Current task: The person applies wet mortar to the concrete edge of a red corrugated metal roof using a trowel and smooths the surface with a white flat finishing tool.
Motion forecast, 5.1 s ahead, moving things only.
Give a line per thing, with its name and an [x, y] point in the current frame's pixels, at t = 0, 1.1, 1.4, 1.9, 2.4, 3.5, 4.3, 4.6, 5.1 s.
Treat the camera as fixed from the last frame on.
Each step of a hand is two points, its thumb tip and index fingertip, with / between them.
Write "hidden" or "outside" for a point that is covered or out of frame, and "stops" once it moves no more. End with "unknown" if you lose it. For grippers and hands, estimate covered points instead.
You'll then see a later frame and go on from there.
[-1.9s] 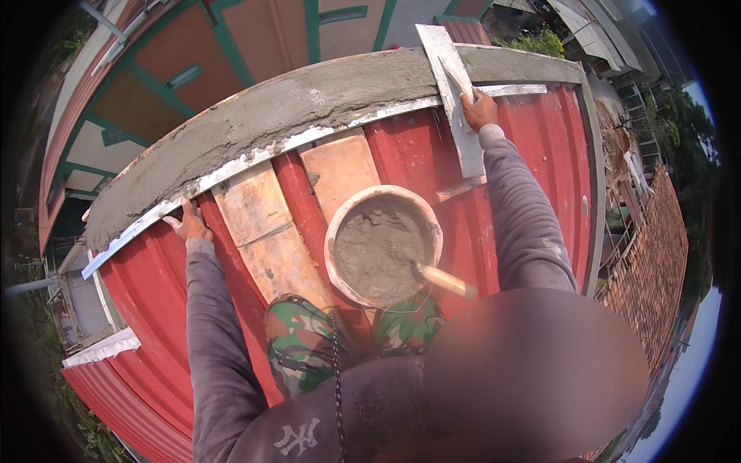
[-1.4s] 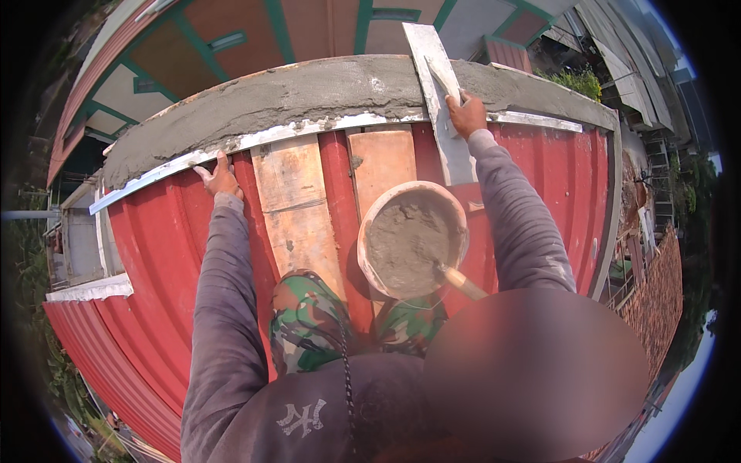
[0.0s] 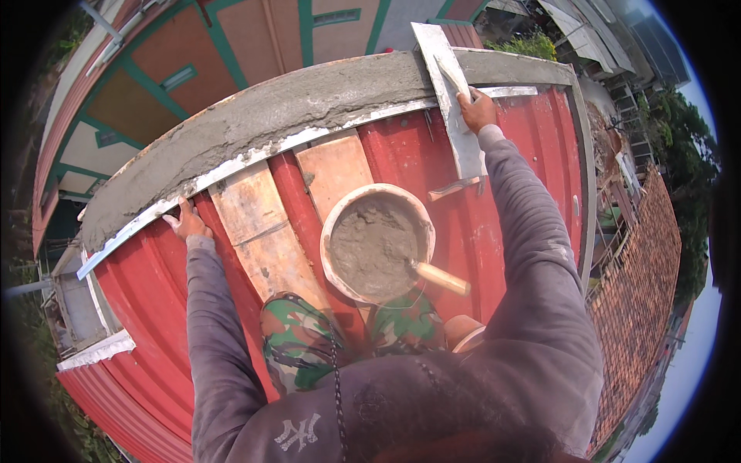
white flat finishing float: [452, 97] [461, 67] [425, 75] [309, 106] [210, 160] [215, 155] [372, 101] [432, 98] [464, 101]
left hand: [183, 199]/[167, 217] [203, 193]/[182, 205] [204, 192]/[182, 203] [207, 190]/[183, 203] [207, 190]/[184, 203] [205, 192]/[181, 205] [198, 195]/[177, 204] stops
right hand: [457, 94]/[467, 89] [466, 57]/[472, 63] [432, 65]/[435, 67] [313, 95]/[317, 86] [220, 161]/[229, 144] [226, 160]/[233, 141] [390, 107]/[399, 93] [445, 104]/[453, 93] [471, 102]/[481, 96]

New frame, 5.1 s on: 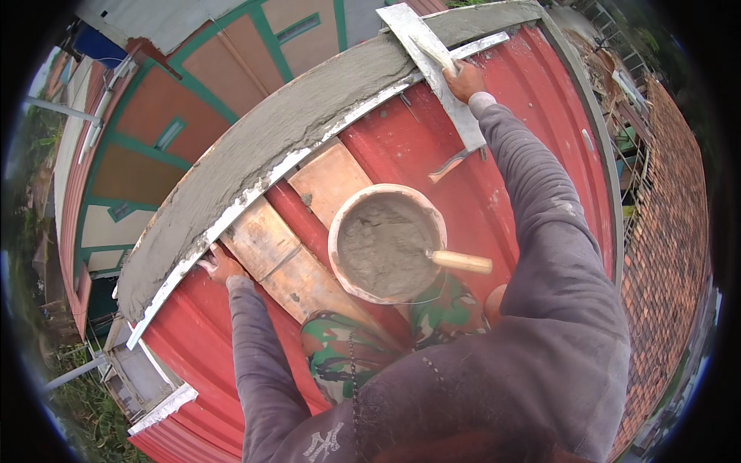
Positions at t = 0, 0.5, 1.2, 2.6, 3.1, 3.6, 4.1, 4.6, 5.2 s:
white flat finishing float: [437, 72] [440, 73] [437, 44] [158, 278] [168, 260] [208, 210] [178, 273] [246, 189] [241, 271]
left hand: [213, 244]/[199, 256] [214, 243]/[201, 254] [223, 242]/[205, 255] [149, 276]/[144, 288] [159, 258]/[156, 267] [198, 210]/[192, 219] [165, 265]/[167, 279] [241, 179]/[230, 189] [240, 264]/[244, 276]
right hand: [443, 70]/[452, 61] [450, 73]/[457, 63] [459, 54]/[457, 44] [425, 315]/[424, 302] [419, 315]/[420, 302] [419, 314]/[419, 300] [417, 315]/[418, 302] [420, 313]/[421, 300] [447, 291]/[444, 280]

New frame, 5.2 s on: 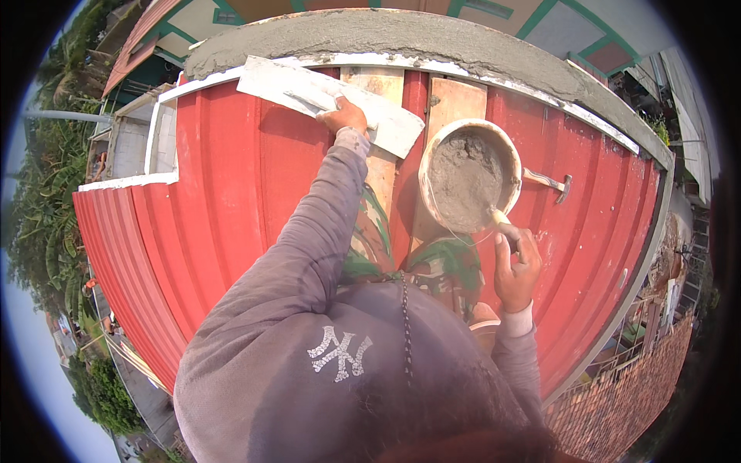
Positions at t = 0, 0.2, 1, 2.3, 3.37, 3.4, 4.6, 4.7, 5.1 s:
white flat finishing float: [330, 104] [341, 113] [344, 122] stops
wooden-handled mortar trowel: [493, 212] [503, 211] [479, 226] [495, 221] [387, 49] [378, 46] [268, 52] [294, 45] [267, 56]
left hand: [338, 97]/[325, 111] [336, 104]/[337, 118] [425, 177]/[424, 175] [289, 173]/[261, 181] [267, 163]/[239, 166] [267, 164]/[239, 166] unknown
right hand: [497, 235]/[500, 226] [497, 214]/[512, 204] [482, 230]/[489, 233] [504, 232]/[504, 246] [382, 48]/[393, 58] [369, 42]/[379, 51] [254, 54]/[268, 61] [276, 49]/[290, 55] [249, 56]/[257, 64]

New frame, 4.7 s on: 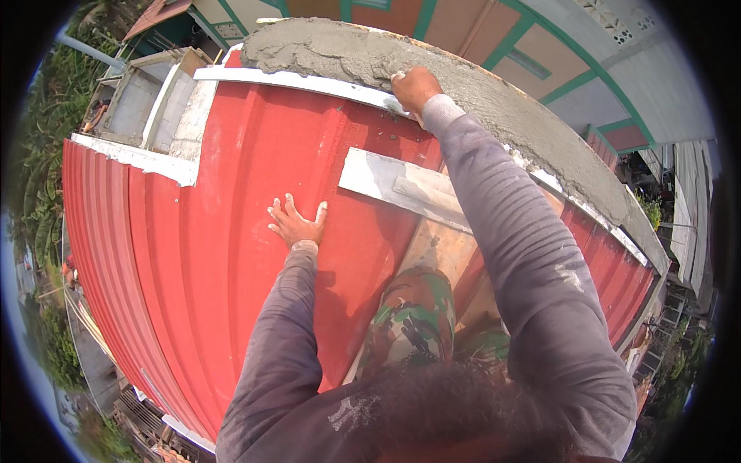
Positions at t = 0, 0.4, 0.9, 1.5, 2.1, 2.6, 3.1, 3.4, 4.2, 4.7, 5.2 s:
wooden-handled mortar trowel: [399, 76] [364, 77] [360, 84] [575, 209] [566, 298] [529, 317] [540, 332] [554, 330] [568, 260] [373, 48] [296, 28]
right hand: [392, 79]/[401, 92] [357, 73]/[358, 86] [356, 90]/[363, 100] [577, 215]/[567, 217] [561, 316]/[563, 314] [535, 322]/[534, 321] [545, 338]/[536, 341] [561, 341]/[551, 345] [581, 268]/[572, 275] [388, 46]/[385, 57] [302, 37]/[309, 31]

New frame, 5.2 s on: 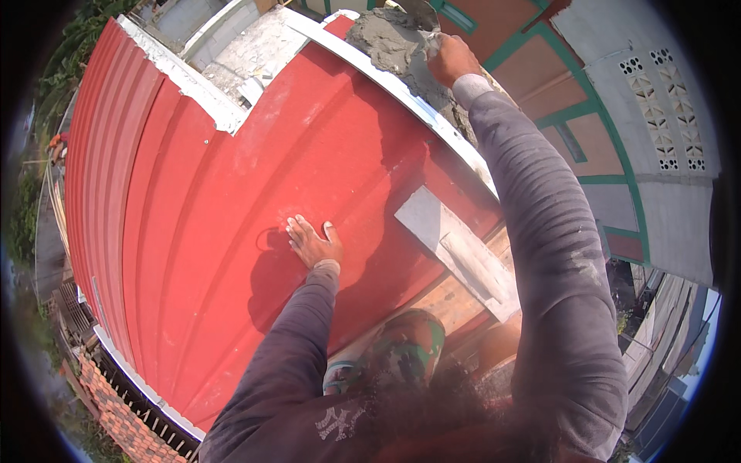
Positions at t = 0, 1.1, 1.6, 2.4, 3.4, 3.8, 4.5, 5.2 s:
wooden-handled mortar trowel: [431, 35] [461, 107] [540, 366] [504, 384] [535, 386] [538, 209] [419, 66] [462, 120]
left hand: [327, 225]/[296, 217] [325, 220]/[296, 213] [323, 209]/[292, 204] [481, 358]/[485, 343] [301, 209]/[269, 212] [307, 214]/[274, 223] unknown
right hand: [433, 49]/[440, 44] [460, 111]/[455, 121] [533, 395]/[535, 380] [498, 406]/[499, 402] [541, 403]/[533, 397] [552, 226]/[541, 225] [419, 63]/[420, 78] [458, 120]/[451, 128]

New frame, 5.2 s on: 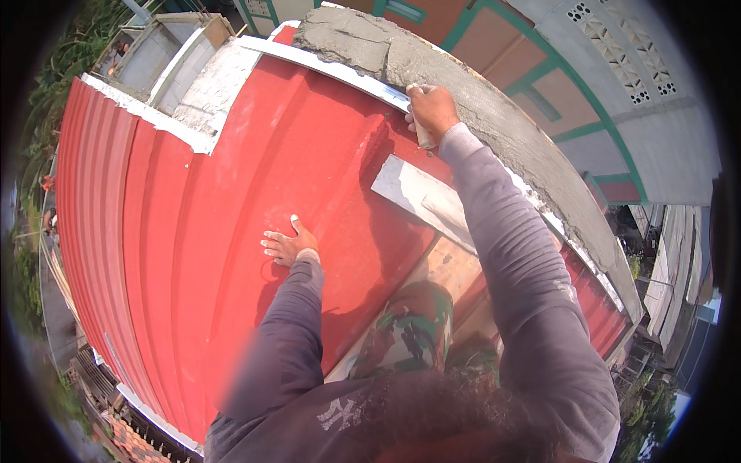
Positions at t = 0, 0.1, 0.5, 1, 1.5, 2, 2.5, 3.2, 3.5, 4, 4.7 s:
white flat finishing float: [445, 211] [445, 211] [445, 211] [445, 211] [454, 208] [435, 188] [298, 61] [299, 59] [312, 64] [398, 100] [384, 100]
wooden-handled mortar trowel: [412, 89] [387, 75] [424, 95] [565, 278] [543, 335] [533, 346] stops
right hand: [406, 87]/[403, 98] [385, 75]/[385, 87] [419, 96]/[419, 109] [569, 303]/[562, 293] [546, 348]/[550, 340] [501, 397]/[497, 394] [486, 385]/[484, 388] [492, 379]/[490, 386] [491, 379]/[490, 384] [486, 381]/[485, 386] [481, 381]/[478, 385]

